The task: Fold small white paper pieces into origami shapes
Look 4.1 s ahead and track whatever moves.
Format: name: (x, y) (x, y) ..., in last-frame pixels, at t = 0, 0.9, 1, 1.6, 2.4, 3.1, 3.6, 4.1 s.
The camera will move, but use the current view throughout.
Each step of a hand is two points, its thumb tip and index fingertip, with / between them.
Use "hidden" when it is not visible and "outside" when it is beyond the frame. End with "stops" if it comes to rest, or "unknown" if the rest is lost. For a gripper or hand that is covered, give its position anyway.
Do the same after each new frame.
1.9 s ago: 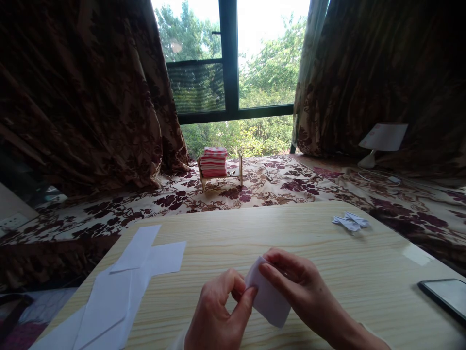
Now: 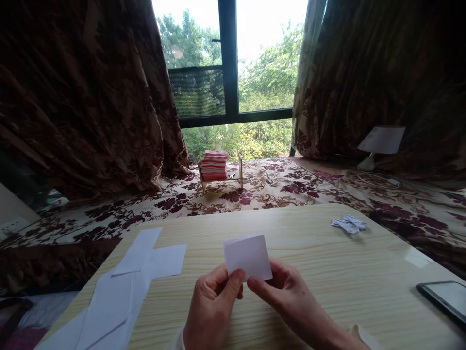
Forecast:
small folded white paper: (248, 259) (250, 266) (252, 271) (247, 289) (248, 291) (251, 294) (257, 295) (254, 299)
left hand: (243, 270)/(239, 298) (244, 274)/(244, 301) (253, 280)/(257, 296) (247, 281)/(252, 292) (246, 279)/(251, 292) (251, 282)/(254, 303) (242, 279)/(245, 267) (241, 286)/(248, 281)
right hand: (247, 278)/(245, 280) (267, 257)/(265, 266) (265, 263)/(262, 272) (260, 277)/(254, 261) (262, 277)/(251, 263) (260, 272)/(257, 279) (261, 273)/(261, 268) (257, 276)/(260, 267)

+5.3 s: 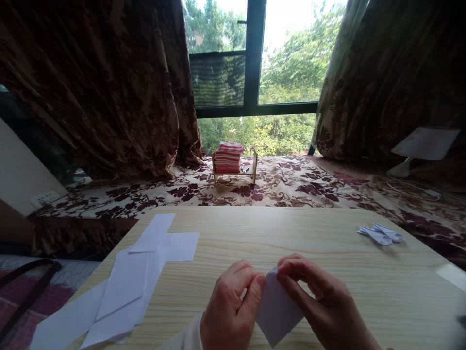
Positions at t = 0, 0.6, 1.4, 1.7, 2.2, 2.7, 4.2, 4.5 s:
left hand: (263, 276)/(266, 303) (271, 287)/(271, 308) (272, 285)/(281, 303) (270, 285)/(279, 303) (270, 283)/(283, 296) (269, 285)/(278, 299) (263, 286)/(270, 295) (265, 289)/(272, 299)
right hand: (282, 276)/(281, 279) (279, 281)/(275, 287) (282, 273)/(275, 280) (284, 282)/(274, 278) (284, 280)/(273, 276) (278, 281)/(267, 287) (276, 279)/(273, 287) (274, 281)/(271, 291)

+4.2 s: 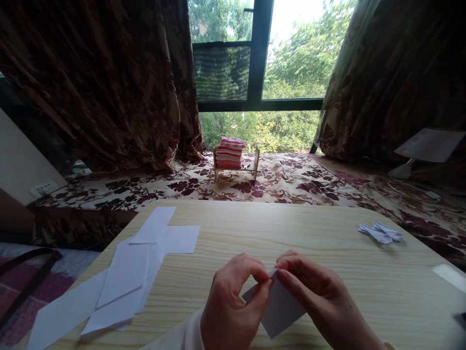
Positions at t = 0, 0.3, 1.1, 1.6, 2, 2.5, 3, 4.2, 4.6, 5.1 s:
small folded white paper: (277, 304) (276, 302) (262, 266) (270, 273) (270, 268) (271, 275) (266, 269) (267, 300) (230, 238) (286, 277)
left hand: (264, 279)/(272, 288) (267, 282)/(273, 292) (251, 251)/(255, 270) (265, 259)/(264, 280) (264, 255)/(267, 271) (267, 263)/(270, 274) (261, 259)/(267, 268) (281, 264)/(277, 279) (238, 219)/(235, 237) (269, 257)/(266, 275)
right hand: (278, 273)/(274, 280) (276, 274)/(273, 284) (292, 245)/(286, 257) (279, 268)/(285, 296) (278, 269)/(269, 276) (283, 263)/(285, 280) (291, 251)/(291, 279) (273, 280)/(279, 301) (287, 271)/(295, 297) (286, 253)/(289, 276)

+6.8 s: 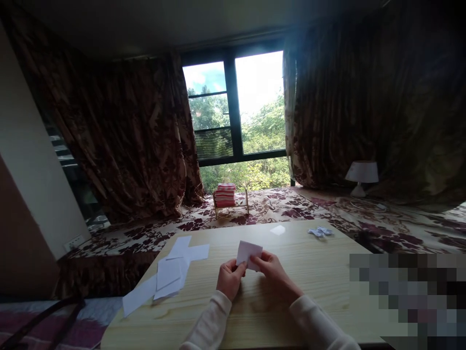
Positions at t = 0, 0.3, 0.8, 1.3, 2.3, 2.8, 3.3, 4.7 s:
left hand: (247, 262)/(245, 258) (246, 253)/(246, 250) (249, 251)/(250, 260) (249, 252)/(252, 263) (248, 253)/(255, 260) stops

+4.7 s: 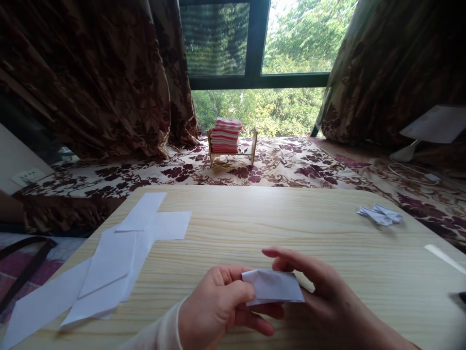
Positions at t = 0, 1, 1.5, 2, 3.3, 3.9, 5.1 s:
small folded white paper: (273, 288) (276, 271) (282, 282) (287, 287) hidden (286, 328) (278, 297)
left hand: (269, 292)/(282, 289) (279, 283)/(289, 276) (280, 279)/(289, 303) (283, 284)/(295, 311) unknown
right hand: (282, 281)/(261, 265) (276, 264)/(273, 257) (273, 271)/(268, 261) (271, 276)/(281, 294) (309, 233)/(309, 247) (291, 299)/(319, 327) (297, 271)/(312, 300)

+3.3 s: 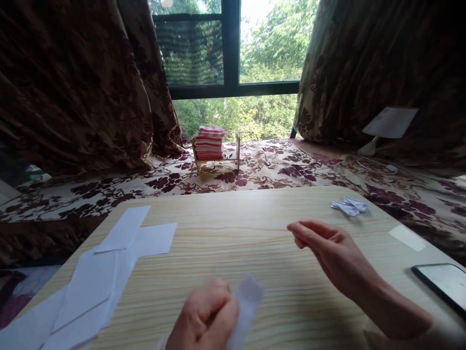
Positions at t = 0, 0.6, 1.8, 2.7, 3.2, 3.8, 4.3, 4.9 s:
small folded white paper: hidden (259, 325) (249, 297) (245, 266) (236, 252) (244, 262) (243, 275) (237, 258)
right hand: (279, 233)/(282, 245) (263, 297)/(288, 319) (263, 271)/(279, 295) (258, 245)/(259, 265) (254, 257)/(252, 257) (255, 255)/(254, 243) (257, 261)/(248, 262) (251, 261)/(250, 269)

